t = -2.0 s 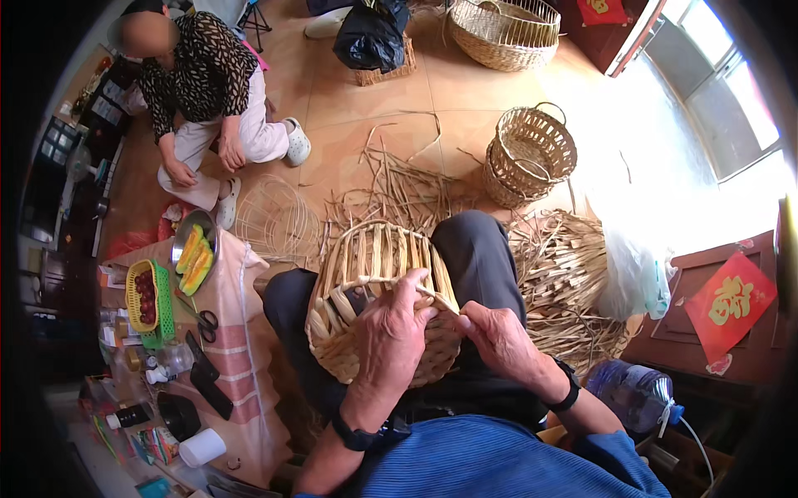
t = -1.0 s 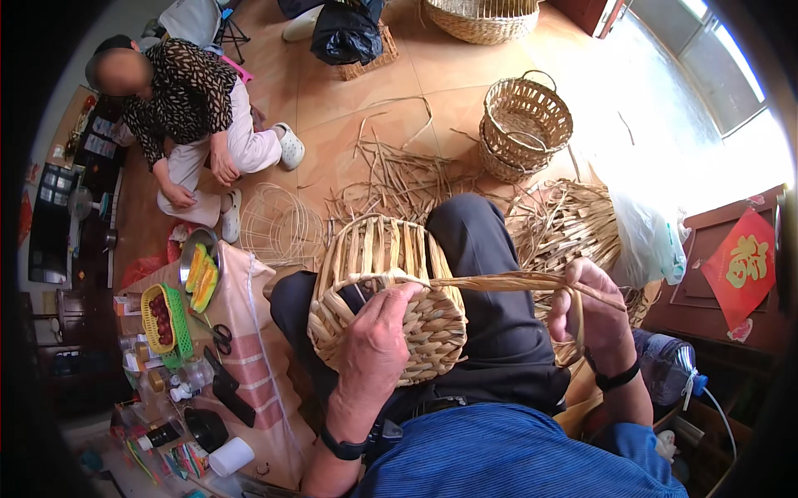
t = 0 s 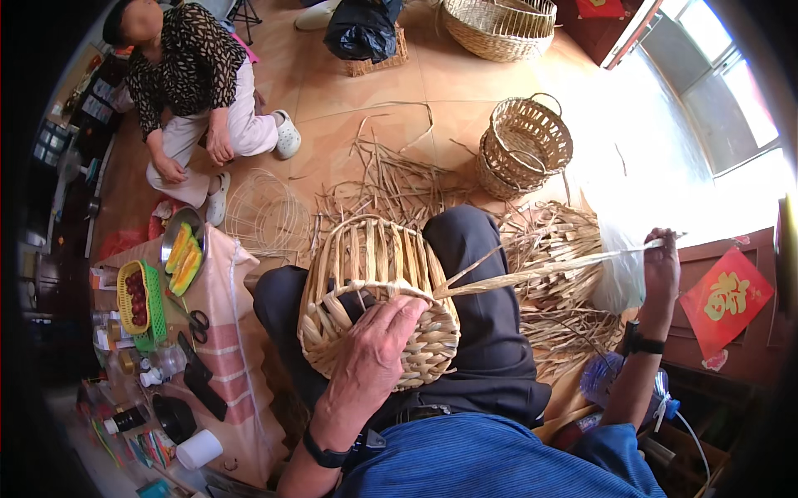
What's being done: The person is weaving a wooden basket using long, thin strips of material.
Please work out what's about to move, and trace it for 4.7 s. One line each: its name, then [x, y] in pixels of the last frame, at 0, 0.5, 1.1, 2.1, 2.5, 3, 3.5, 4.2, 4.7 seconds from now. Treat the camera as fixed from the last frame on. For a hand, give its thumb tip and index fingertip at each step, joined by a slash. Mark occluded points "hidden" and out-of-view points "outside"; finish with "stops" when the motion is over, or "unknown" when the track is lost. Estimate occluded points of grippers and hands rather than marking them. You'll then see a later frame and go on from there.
long flat straw weaving strip: [561, 265] [523, 266] [478, 344] [456, 345] [489, 257] [488, 257] [484, 243] [488, 244] [483, 238]
left hand: [391, 329]/[421, 301] [399, 328]/[424, 302] [405, 333]/[425, 305] [405, 330]/[422, 301] [406, 329]/[424, 300] [409, 330]/[423, 301] [408, 331]/[425, 303] [415, 326]/[426, 308] [413, 325]/[424, 308]
right hand: [672, 233]/[664, 229] [554, 287]/[547, 270] [480, 363]/[497, 369] [462, 366]/[484, 369] [444, 334]/[465, 338] [444, 325]/[457, 325] [440, 316]/[449, 316] [451, 341]/[438, 294] [451, 327]/[436, 302]

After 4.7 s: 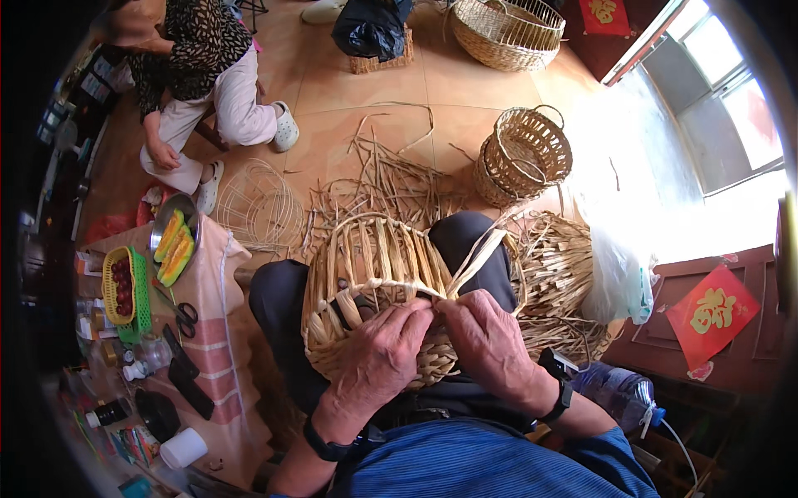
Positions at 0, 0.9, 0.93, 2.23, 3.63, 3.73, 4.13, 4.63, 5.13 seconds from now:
partly woven straw basket: [379, 299] [379, 298] [379, 297] [379, 314] [407, 332] stops
long flat straw weaving strip: [489, 244] [492, 253] [492, 252] [423, 246] [438, 399] [436, 399] [434, 407] [429, 409] [348, 366]
left hand: [416, 328]/[428, 311] [408, 333]/[423, 312] [409, 332]/[423, 311] [319, 348]/[290, 303] [320, 328]/[310, 319] [319, 332]/[308, 320] [314, 342]/[303, 325] [317, 340]/[305, 322] [315, 331]/[311, 323]
right hand: [453, 331]/[441, 305] [450, 329]/[439, 303] [448, 327]/[439, 303] [444, 306]/[417, 290] [380, 364]/[358, 338] [379, 365]/[357, 339] [375, 368]/[354, 344] [375, 373]/[354, 349] [402, 363]/[384, 340]

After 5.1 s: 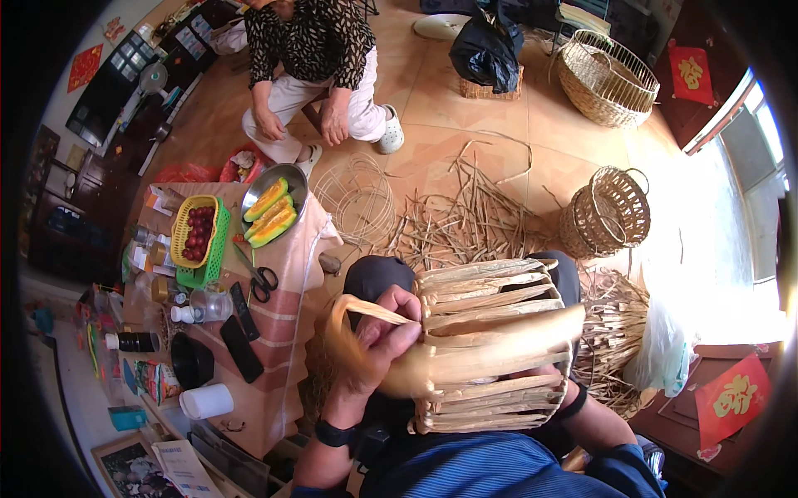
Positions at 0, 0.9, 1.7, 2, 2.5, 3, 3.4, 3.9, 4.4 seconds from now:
partly woven straw basket: [491, 346] [497, 347] [498, 347] [504, 346] [501, 346] [505, 345] [508, 332] [489, 301] [484, 310]
long flat straw weaving strip: [430, 367] [424, 315] [461, 308] [456, 306] [447, 322] [485, 350] [511, 369] [540, 390] [512, 405]
left hand: [421, 327]/[415, 319] [433, 340]/[431, 314] [437, 334]/[434, 315] [445, 323]/[442, 314] [432, 316]/[432, 306] [444, 312]/[436, 306] [458, 324]/[439, 299] [480, 352]/[465, 331] [481, 343]/[470, 320]
right hand: [473, 377]/[463, 352] [554, 351]/[560, 329] [497, 389]/[488, 364] [496, 380]/[487, 352] [487, 381]/[477, 353] [516, 371]/[507, 343] [530, 335]/[515, 304] [538, 283]/[529, 278] [554, 277]/[557, 266]

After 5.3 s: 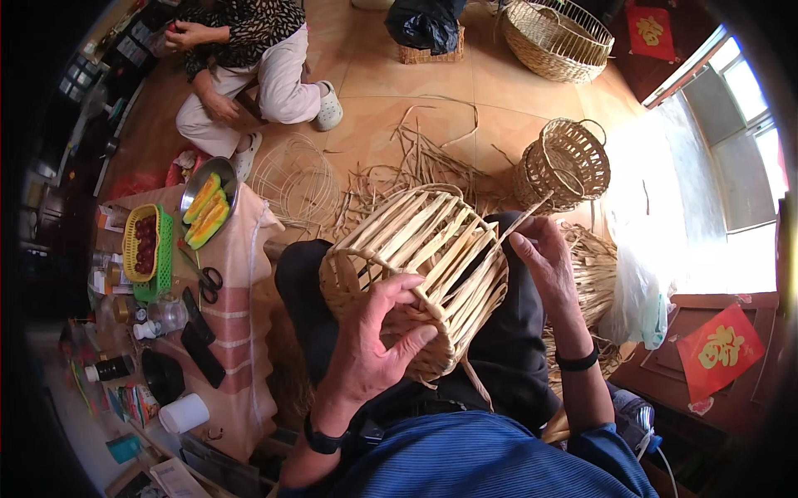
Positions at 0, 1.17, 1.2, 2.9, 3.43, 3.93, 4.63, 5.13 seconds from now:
partly woven straw basket: [416, 281] [414, 301] [413, 301] [422, 298] [418, 297] [412, 301] [407, 299] [430, 300]
long flat straw weaving strip: [476, 380] hidden hidden hidden hidden hidden [430, 253] [504, 272]
left hand: [436, 327]/[415, 280] [355, 360]/[331, 314] [358, 361]/[334, 315] [356, 322]/[352, 320] [346, 324]/[333, 313] [405, 310]/[391, 295] [332, 283]/[329, 281] [379, 298]/[364, 297]
right hand: [511, 235]/[515, 230] [437, 317]/[404, 314] [439, 313]/[408, 313] [440, 260]/[407, 281] [519, 295]/[497, 285] [484, 252]/[482, 253] [444, 289]/[455, 259] [495, 279]/[509, 271]

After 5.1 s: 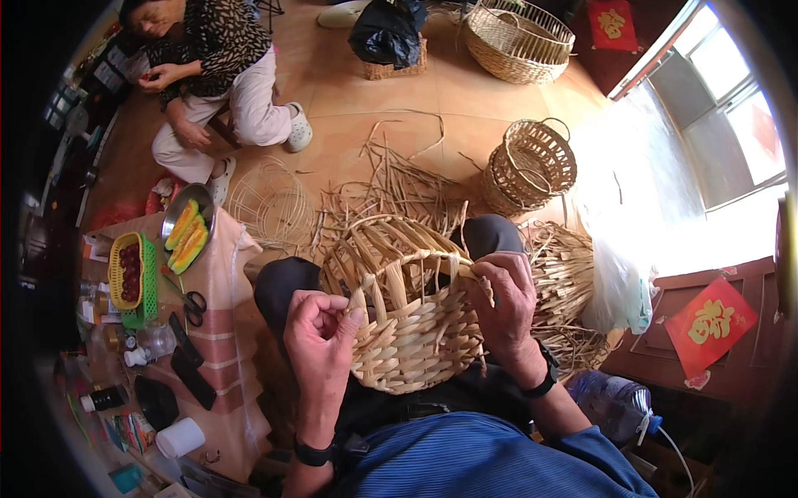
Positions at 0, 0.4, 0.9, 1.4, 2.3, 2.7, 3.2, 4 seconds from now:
long flat straw weaving strip: [474, 274] [465, 285] [464, 285] [448, 271] [455, 276] [458, 278] [470, 266] [474, 317]
left hand: [356, 309]/[342, 309] [347, 307]/[330, 305] [343, 307]/[327, 304] [340, 307]/[328, 307] [376, 300]/[368, 297] [362, 302]/[354, 299] [341, 297]/[333, 297] [344, 322]/[333, 324]
right hand: [466, 281]/[479, 272] [461, 297]/[472, 282] [463, 304]/[474, 278] [448, 283]/[452, 278] [486, 288]/[492, 279] [462, 279]/[463, 281] [485, 251]/[483, 264] [444, 356]/[449, 344]

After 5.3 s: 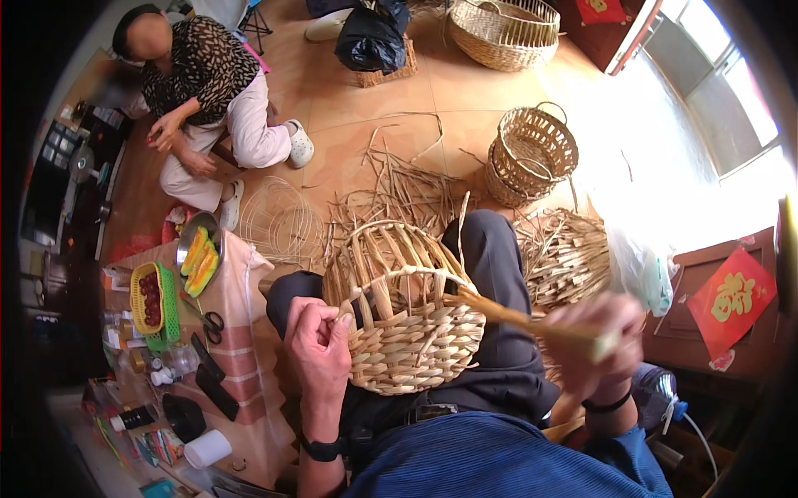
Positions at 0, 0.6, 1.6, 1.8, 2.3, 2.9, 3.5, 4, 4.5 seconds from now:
partly woven straw basket: [403, 309] [405, 304] [391, 305] [392, 308] [387, 310] [402, 311] [392, 306] stops
long flat straw weaving strip: [536, 326] [527, 292] [476, 262] [481, 262] [492, 253] [419, 309] [329, 347] [291, 366] [281, 360]
left hand: [344, 316]/[334, 319] [400, 314]/[404, 297] [446, 292]/[440, 264] [448, 299]/[440, 254] [445, 301]/[429, 273] [354, 334]/[353, 335] [256, 371]/[256, 377] [218, 378]/[214, 386] [230, 366]/[224, 371]
right hand: [612, 350]/[589, 364] [562, 249]/[562, 246] [458, 293]/[458, 296] [465, 304]/[457, 294] [458, 304]/[451, 293] [488, 306]/[483, 296] [445, 322]/[433, 294] [460, 292]/[458, 276] [435, 312]/[448, 269]

